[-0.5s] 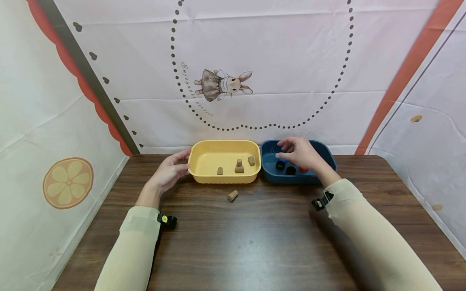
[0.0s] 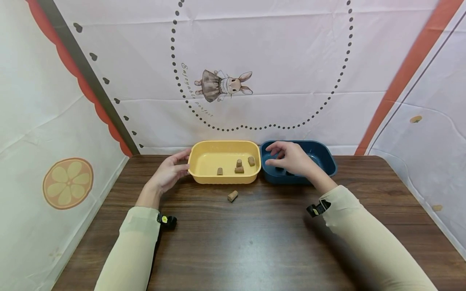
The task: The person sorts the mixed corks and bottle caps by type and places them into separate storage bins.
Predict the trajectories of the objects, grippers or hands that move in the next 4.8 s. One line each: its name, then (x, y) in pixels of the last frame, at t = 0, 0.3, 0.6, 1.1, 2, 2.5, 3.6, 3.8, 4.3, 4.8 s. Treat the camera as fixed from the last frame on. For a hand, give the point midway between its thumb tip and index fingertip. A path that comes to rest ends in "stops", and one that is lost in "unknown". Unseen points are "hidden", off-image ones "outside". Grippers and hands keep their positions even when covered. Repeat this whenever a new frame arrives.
brown cork: (232, 196) (232, 196) (232, 196) (232, 196) (232, 196) (234, 200) (233, 193) (232, 186) (233, 170) (233, 159)
right hand: (264, 157) (256, 163) (249, 170) (238, 183) (228, 198) (229, 203) (227, 195) (227, 189) (227, 174) (227, 161)

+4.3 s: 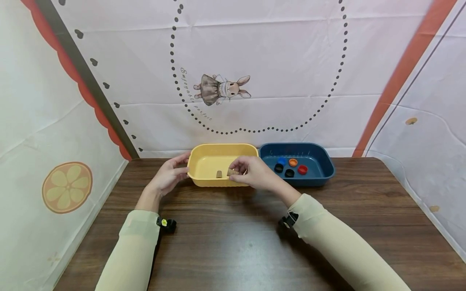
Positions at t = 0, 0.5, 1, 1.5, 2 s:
brown cork: (232, 172) (232, 161) (231, 157) (231, 169) (231, 169)
right hand: (226, 176) (226, 163) (225, 158) stops

